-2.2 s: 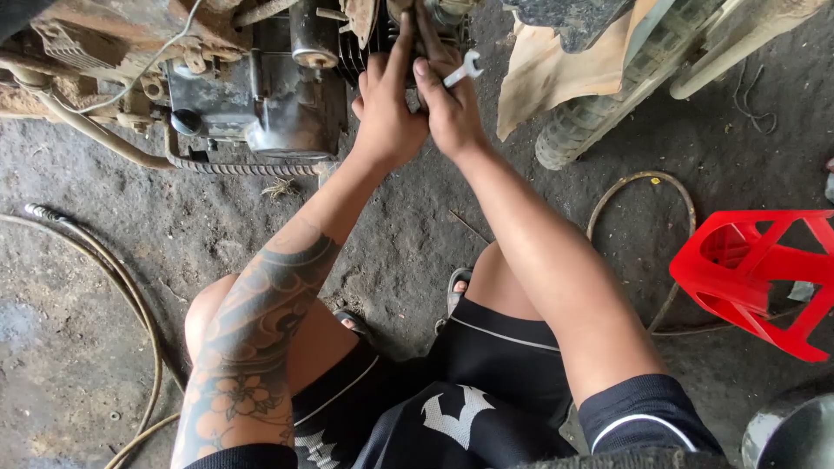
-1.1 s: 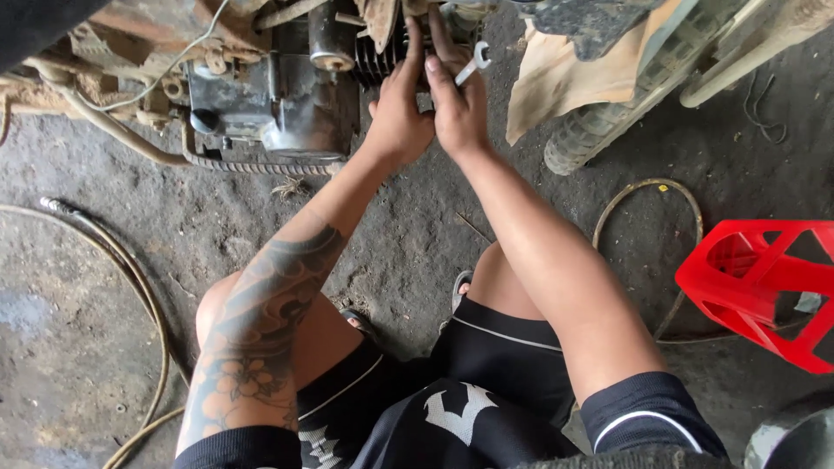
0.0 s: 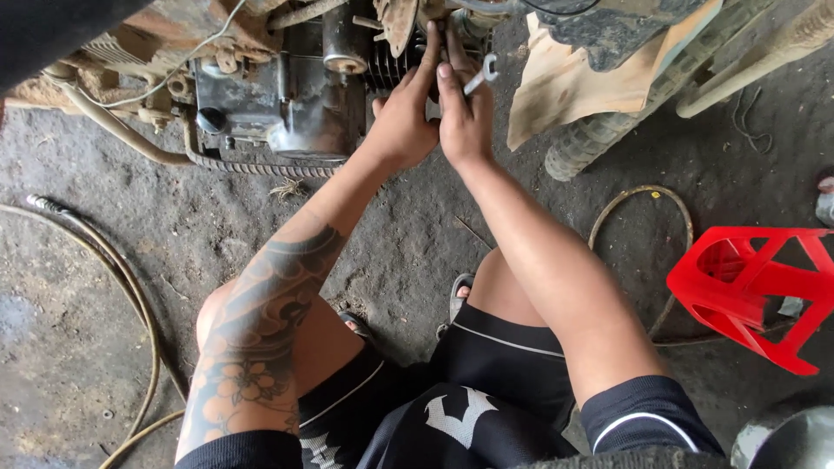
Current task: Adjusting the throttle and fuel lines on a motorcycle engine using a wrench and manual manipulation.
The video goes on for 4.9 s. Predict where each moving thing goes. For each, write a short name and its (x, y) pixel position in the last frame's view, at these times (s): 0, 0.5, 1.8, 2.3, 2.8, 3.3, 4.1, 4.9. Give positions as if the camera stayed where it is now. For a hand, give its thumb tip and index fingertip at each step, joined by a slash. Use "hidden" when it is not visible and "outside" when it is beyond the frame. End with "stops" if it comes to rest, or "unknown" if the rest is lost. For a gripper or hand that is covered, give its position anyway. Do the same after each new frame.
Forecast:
silver open-end wrench: (474, 82) (499, 90) (508, 184) (550, 267) (572, 333) (555, 385) (558, 408) (543, 419)
small dark metal bolt: hidden hidden (415, 164) (432, 247) (443, 286) (443, 302) (438, 304) (428, 294)
left hand: (441, 101)/(431, 22) (432, 116)/(437, 65) (389, 205)/(378, 162) (415, 267)/(405, 244) (421, 296)/(421, 280) (420, 310)/(428, 296) (423, 315)/(426, 299) (419, 299)/(419, 295)
right hand: (445, 67)/(452, 25) (470, 64)/(464, 53) (431, 163)/(440, 186) (460, 243)/(467, 249) (462, 283)/(484, 300) (467, 294)/(496, 325) (451, 310)/(493, 342) (442, 306)/(493, 344)

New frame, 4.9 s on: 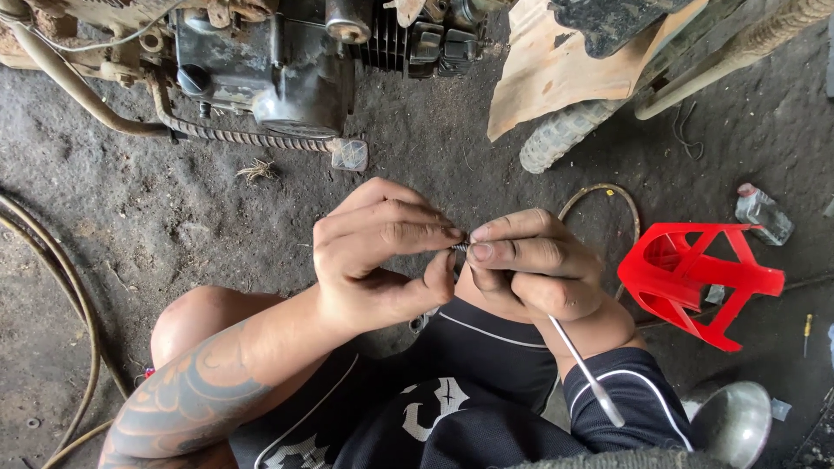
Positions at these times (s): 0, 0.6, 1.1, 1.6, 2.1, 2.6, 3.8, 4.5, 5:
silver open-end wrench: (577, 358) (557, 362) (505, 312) (434, 302) outside outside hidden hidden hidden
small dark metal bolt: (463, 246) (459, 246) (411, 246) hidden hidden hidden hidden hidden hidden
left hand: (458, 249)/(459, 244) (450, 245)/(449, 248) (363, 224)/(371, 235) (387, 329)/(380, 320) outside outside outside unknown
right hand: (476, 258)/(520, 297) (470, 252)/(510, 295) (416, 259)/(454, 280) (404, 320)/(418, 328) outside outside outside unknown

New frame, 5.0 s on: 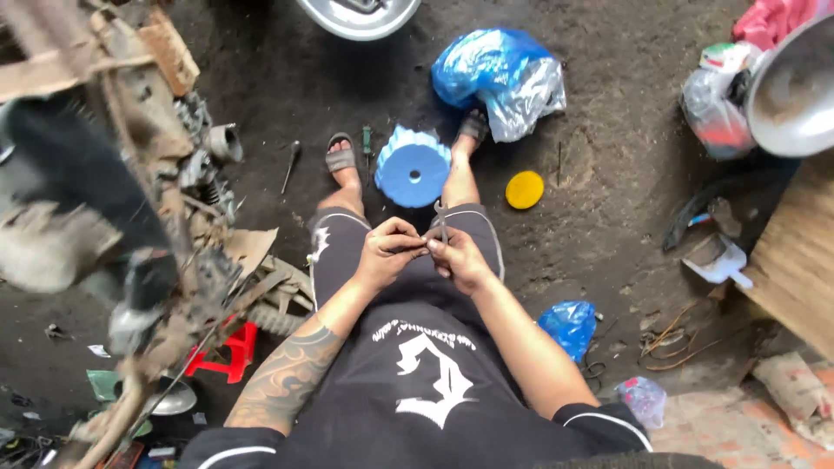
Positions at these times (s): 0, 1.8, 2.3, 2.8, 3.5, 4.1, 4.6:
silver open-end wrench: (443, 227) (414, 14) (415, 10) (423, 2) (518, 80) (482, 54) outside
small dark metal bolt: hidden (402, 16) (403, 11) (408, 3) (496, 80) (459, 53) outside
silver hex-head bolt: hidden hidden hidden hidden outside outside (375, 59)
right hand: (428, 242)/(427, 240) (399, 20)/(403, 13) (399, 16)/(404, 8) (404, 5)/(410, 3) (495, 80)/(501, 80) (458, 54)/(466, 50) outside

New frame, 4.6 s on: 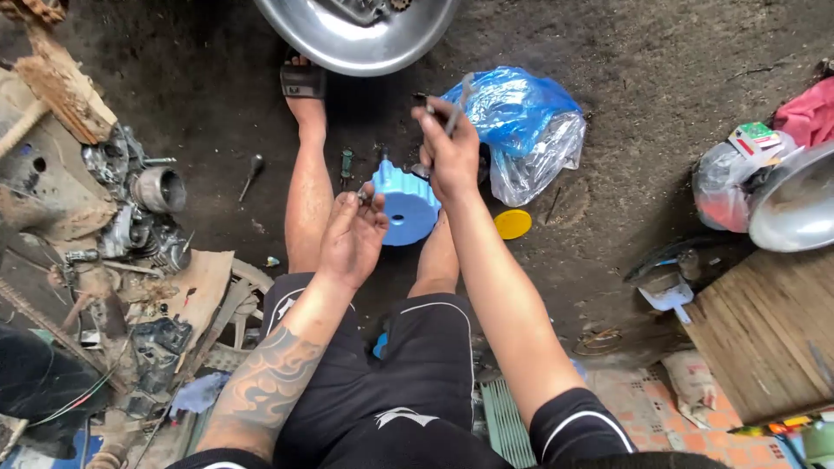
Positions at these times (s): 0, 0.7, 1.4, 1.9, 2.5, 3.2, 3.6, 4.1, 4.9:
silver open-end wrench: (456, 112) (447, 152) (468, 371) (348, 384) (284, 419) (282, 468) (255, 459) outside (166, 451)
silver hex-head bolt: (362, 197) (377, 249) hidden hidden outside outside outside hidden hidden
left hand: (353, 195)/(353, 202) (370, 244)/(377, 239) (452, 349)/(460, 342) (328, 432)/(331, 416) outside outside outside outside outside
right hand: (426, 115)/(430, 101) (424, 153)/(426, 143) (452, 387)/(450, 372) (362, 402)/(356, 388) (311, 430)/(302, 419) (310, 466)/(305, 462) (271, 464)/(270, 455) outside (155, 458)/(161, 449)

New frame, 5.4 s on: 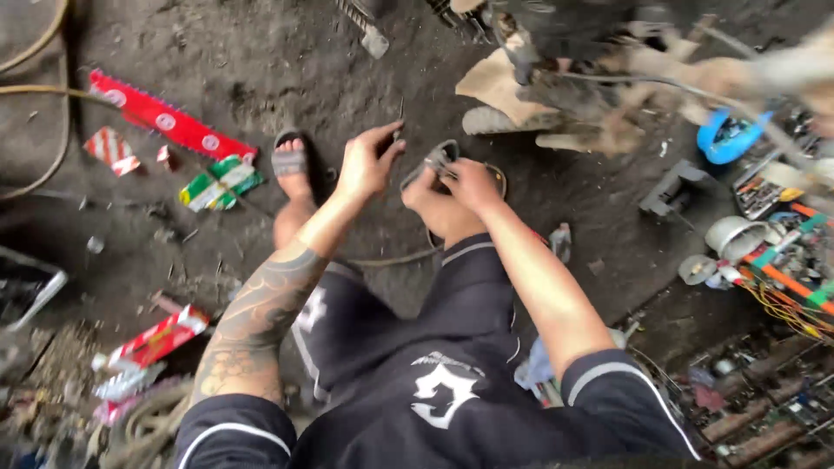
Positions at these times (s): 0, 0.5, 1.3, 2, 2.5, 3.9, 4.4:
silver open-end wrench: (443, 169) (464, 119) (504, 21) (487, 53) (488, 52) (478, 13) (483, 17)
silver hex-head bolt: (396, 134) (441, 46) (466, 19) outside hidden hidden hidden
left hand: (402, 142)/(401, 124) (436, 48)/(440, 44) (446, 29)/(456, 10) (446, 17)/outside (419, 8)/outside (438, 19)/outside (437, 20)/outside
right hand: (442, 177)/(443, 169) (396, 85)/(399, 82) (492, 12)/(499, 6) (484, 26)/(490, 26) (487, 22)/(493, 21) (470, 21)/(476, 18) (463, 17)/outside

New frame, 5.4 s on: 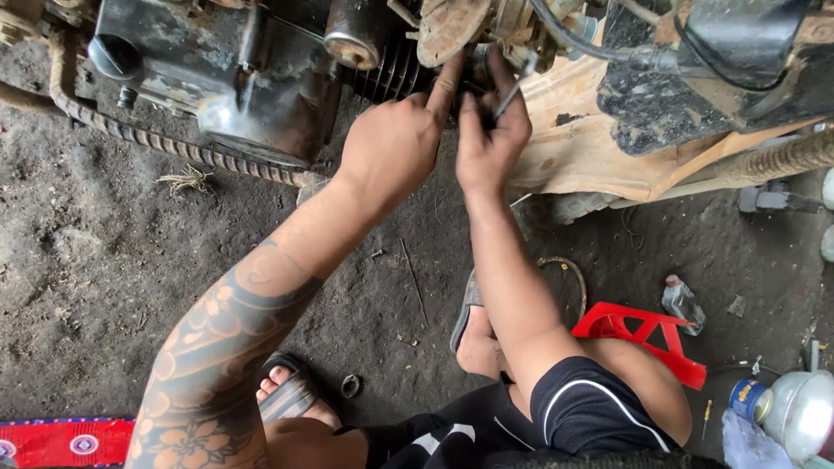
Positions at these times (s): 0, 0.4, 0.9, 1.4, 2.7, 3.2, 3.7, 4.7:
silver open-end wrench: (509, 94) (505, 92) (483, 89) (493, 95) (496, 88) (502, 95) (493, 94) (480, 93)
right hand: (468, 97)/(495, 58) (466, 94)/(481, 58) (448, 88)/(479, 43) (462, 98)/(473, 59) (460, 100)/(477, 49) (466, 101)/(486, 58) (459, 97)/(471, 57) (446, 103)/(466, 57)

